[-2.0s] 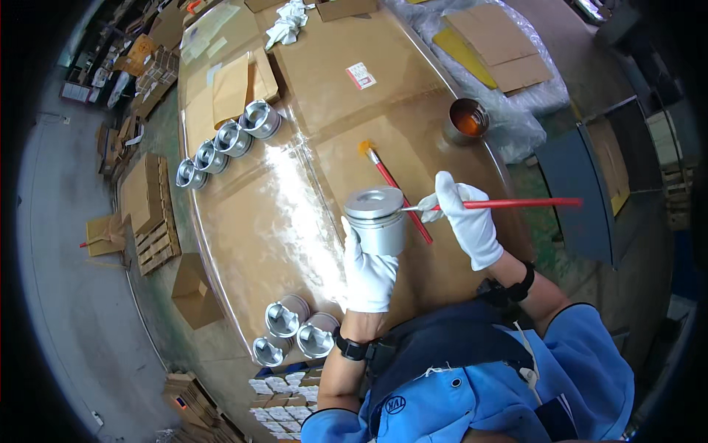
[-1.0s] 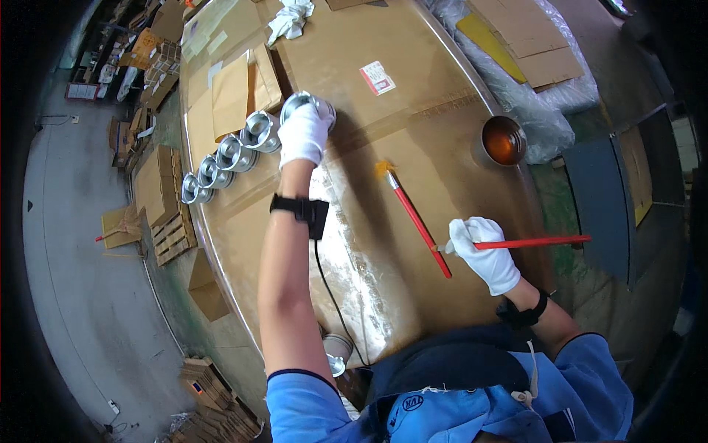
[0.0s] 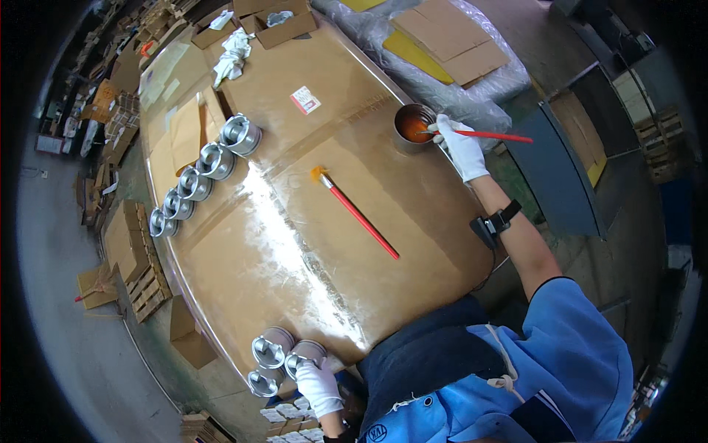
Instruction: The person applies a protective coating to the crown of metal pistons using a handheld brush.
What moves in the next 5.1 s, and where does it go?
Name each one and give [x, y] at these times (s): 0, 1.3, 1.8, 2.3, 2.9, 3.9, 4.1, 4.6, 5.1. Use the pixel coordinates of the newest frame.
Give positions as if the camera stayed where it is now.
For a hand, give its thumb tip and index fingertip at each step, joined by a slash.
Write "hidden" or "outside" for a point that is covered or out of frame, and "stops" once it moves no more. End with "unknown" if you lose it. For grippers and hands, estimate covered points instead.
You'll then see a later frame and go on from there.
thin red-handled brush: [476, 134] [435, 268] [447, 200] [476, 145] [477, 143] [419, 159] [452, 221] [454, 206] [458, 173]
silver metal piston: [305, 359] [336, 246] [273, 113] stops
silver metal piston: [272, 348] [272, 348] [272, 348] [272, 348] [276, 334] [338, 257] [348, 238] [310, 100] [301, 89]
left hand: [323, 361]/[310, 365] [334, 231]/[340, 232] [288, 117]/[278, 109] [259, 303]/[261, 306] [285, 332]/[270, 331] [338, 254]/[336, 245] [354, 229]/[351, 235] [323, 106]/[314, 100] [324, 240]/[317, 244]
right hand: [440, 116]/[429, 129] [363, 246]/[363, 243] [389, 203]/[391, 205] [441, 121]/[429, 141] [445, 118]/[431, 134] [363, 168]/[365, 204] [373, 220]/[374, 213] [392, 200]/[388, 193] [426, 151]/[413, 167]

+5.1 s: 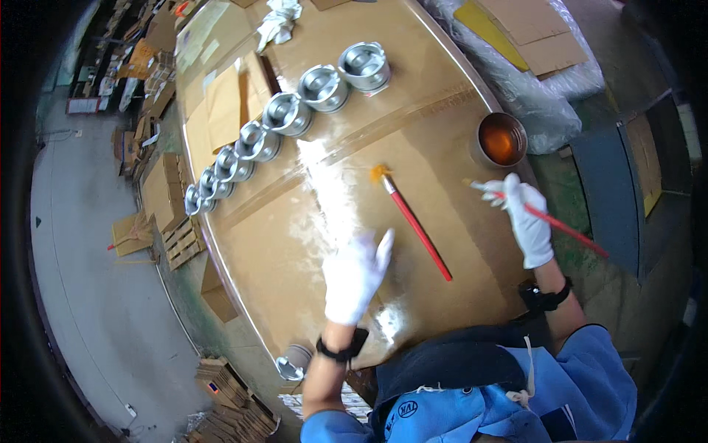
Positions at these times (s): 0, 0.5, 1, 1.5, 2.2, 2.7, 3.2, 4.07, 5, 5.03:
thin red-handled brush: [537, 214] [563, 166] [513, 280] [512, 227] [519, 269] [508, 251] [506, 233] hidden hidden hidden
silver metal piston: [293, 362] [294, 359] [351, 282] [381, 273] [424, 112] [414, 48] stops
silver metal piston: hidden hidden hidden hidden hidden hidden hidden [463, 441] [469, 405] [468, 407]
silver metal piston: hidden hidden hidden hidden hidden hidden hidden outside [466, 396] [466, 397]
silver metal piston: hidden hidden hidden hidden hidden hidden hidden [475, 439] [485, 406] [485, 406]
silver metal piston: hidden hidden hidden hidden hidden hidden hidden [475, 430] [484, 390] [484, 391]
left hand: [376, 248]/[367, 249] [310, 360]/[286, 354] [326, 289]/[339, 264] [335, 268]/[361, 249] [437, 110]/[412, 99] [446, 106]/[432, 94] [405, 382]/[405, 377] [512, 419]/[523, 411] [482, 384]/[487, 383] [482, 385]/[487, 383]
right hand: [509, 179]/[489, 190] [527, 135]/[513, 146] [473, 244]/[452, 262] [448, 197]/[435, 233] [457, 233]/[464, 237] [475, 224]/[474, 217] [489, 256]/[473, 248] outside [470, 393]/[467, 394] [470, 394]/[467, 395]

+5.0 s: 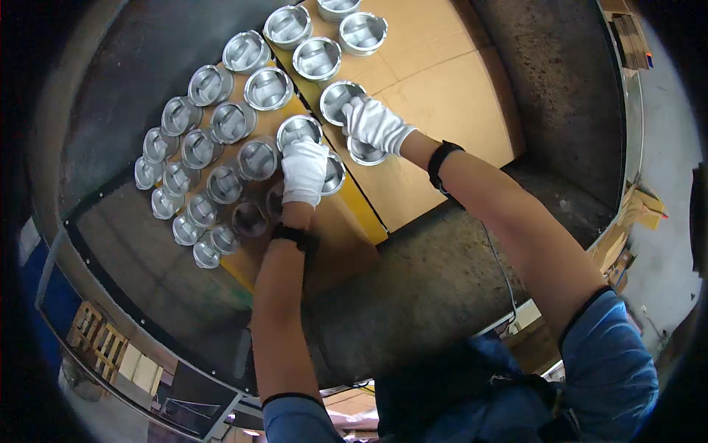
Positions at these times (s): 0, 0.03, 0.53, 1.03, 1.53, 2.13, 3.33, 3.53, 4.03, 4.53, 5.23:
silver metal piston: [342, 103] [343, 103] [515, 170] [582, 380] [522, 401] stops
silver metal piston: [368, 145] [369, 145] [474, 254] [560, 389] [515, 397] [519, 404] stops
silver metal piston: [299, 135] [299, 136] [335, 314] [569, 381] [555, 381] stops
silver metal piston: [327, 174] [326, 173] [387, 326] [532, 392] [541, 389] stops
silver metal piston: [258, 159] [258, 159] [258, 159] hidden hidden hidden [281, 154] [329, 177] [546, 411] [496, 420] [496, 417]
silver metal piston: [278, 200] [278, 200] [278, 200] hidden hidden hidden [304, 193] [321, 233] [508, 437] [488, 419] [492, 419]
silver metal piston: [225, 184] [225, 184] [225, 184] hidden hidden hidden [233, 207] [224, 269] [424, 414] [573, 382] [582, 351]
silver metal piston: [250, 218] [250, 218] [250, 218] hidden hidden hidden [267, 232] [274, 295] [404, 396] [542, 389] [575, 351]
left hand: [322, 149]/[310, 154] [321, 149]/[310, 154] [348, 297]/[347, 277] [533, 383]/[547, 367] [545, 386]/[544, 382] [529, 351]/[528, 338] [256, 222]/[256, 215] [257, 285]/[253, 273] [405, 406]/[405, 395] [555, 387]/[557, 383] [578, 350]/[573, 352]
right hand: [344, 124]/[350, 116] [344, 123]/[350, 116] [477, 229]/[476, 203] [560, 386]/[568, 376] [517, 397]/[519, 392] [582, 386]/[586, 377] [280, 178]/[287, 166] [317, 207]/[326, 194] [515, 427]/[526, 410] [491, 416]/[491, 413] [470, 407]/[462, 408]

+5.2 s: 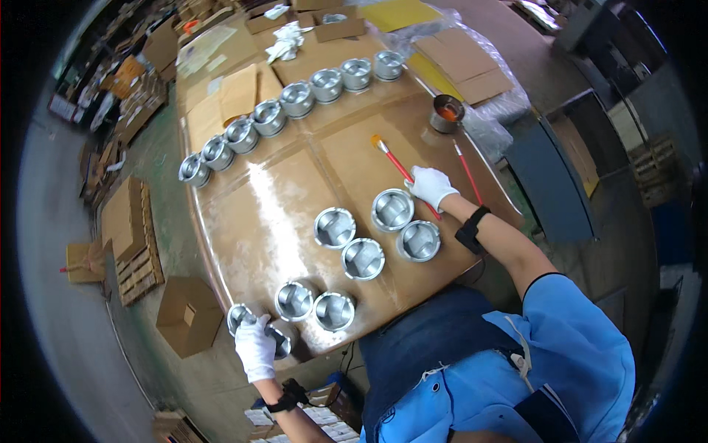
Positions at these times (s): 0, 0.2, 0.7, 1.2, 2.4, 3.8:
thin red-handled brush: [468, 173] [464, 167] [510, 135] [482, 109] [422, 109] [499, 118]
wide red-handled brush: [405, 175] [448, 192] stops
silver metal piston: [393, 210] [393, 210] [393, 210] [382, 213] [365, 204] [204, 188]
left hand: [264, 333]/[265, 321] [262, 329]/[257, 318] [418, 223]/[413, 216] [404, 216]/[381, 222] [370, 205]/[363, 204] [342, 220]/[321, 237]
right hand: [407, 183]/[418, 179] [452, 186]/[458, 179] [501, 128]/[497, 139] [456, 102]/[457, 117] [378, 144]/[383, 157] [469, 104]/[461, 119]

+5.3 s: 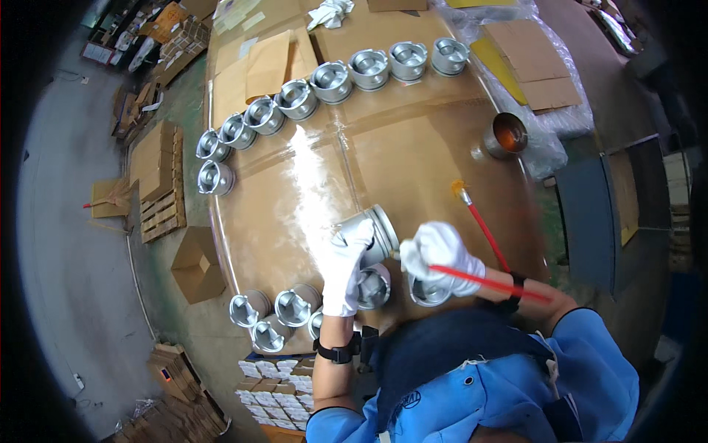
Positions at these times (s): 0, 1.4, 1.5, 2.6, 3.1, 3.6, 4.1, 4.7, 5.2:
thin red-handled brush: [472, 278] [552, 171] [548, 173] [468, 277] [492, 215] [554, 165] [533, 198] [503, 160] [492, 226]
silver metal piston: [367, 236] [238, 161] stops
silver metal piston: [371, 287] [358, 258] [362, 249] [373, 226] [267, 150] stops
silver metal piston: [429, 288] [429, 288] [429, 288] [429, 288] [429, 288] [426, 282] [397, 218] [405, 240] [340, 164]
left hand: [364, 224]/[365, 222] [360, 264]/[357, 252] [350, 256]/[352, 237] [371, 215]/[371, 209] [286, 142]/[273, 145] [453, 303]/[423, 302] [371, 221]/[387, 206] [405, 230]/[409, 220] [356, 160]/[333, 159]
right hand: [403, 245]/[414, 249] [526, 135]/[508, 146] [523, 136]/[504, 148] [407, 248]/[414, 248] [439, 202]/[445, 209] [527, 136]/[515, 145] [500, 167]/[479, 191] [449, 161]/[445, 193] [434, 219]/[439, 229]

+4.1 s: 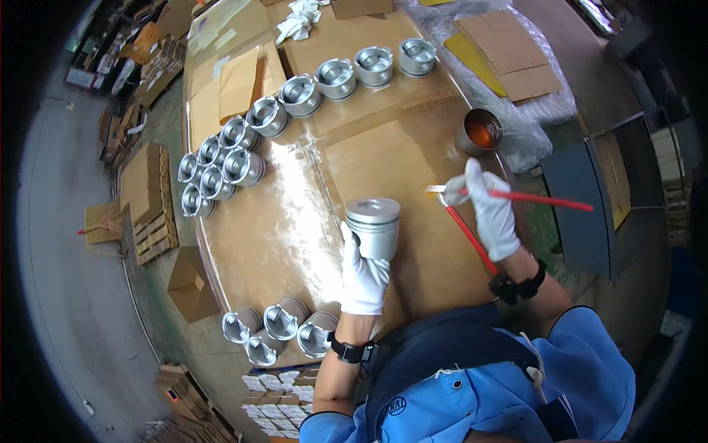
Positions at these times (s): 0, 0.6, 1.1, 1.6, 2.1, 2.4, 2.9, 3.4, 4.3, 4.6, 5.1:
thin red-handled brush: [509, 195] [473, 159] [470, 227] [488, 204] [528, 155] [531, 166] [480, 207] [482, 254] [533, 171] [531, 162] [501, 205]
silver metal piston: [284, 318] [284, 318] [284, 318] [284, 318] [284, 318] [284, 318] [284, 318] [284, 318] [284, 318] [284, 316] [349, 236]
silver metal piston: [317, 336] [317, 336] [317, 336] [317, 334] [317, 333] [341, 291] [369, 232] [380, 243] [306, 127] stops
silver metal piston: [373, 227] [378, 249] [313, 178] [271, 148] stops
left hand: [346, 232]/[362, 215] [376, 240]/[383, 229] [328, 172]/[307, 173] [362, 227]/[346, 211] [341, 333]/[321, 340] [332, 300]/[335, 286] [341, 237]/[362, 220] [383, 233]/[384, 233] [303, 259]/[300, 258] [302, 320]/[282, 326] [320, 246]/[331, 227]
right hand: [470, 166]/[451, 193] [416, 166]/[417, 199] [409, 225]/[415, 234] [433, 187]/[434, 211] [498, 131]/[488, 141] [505, 132]/[485, 140] [428, 183]/[416, 214] [410, 233]/[422, 244] [506, 134]/[489, 143] [501, 133]/[489, 140] [458, 173]/[438, 199]

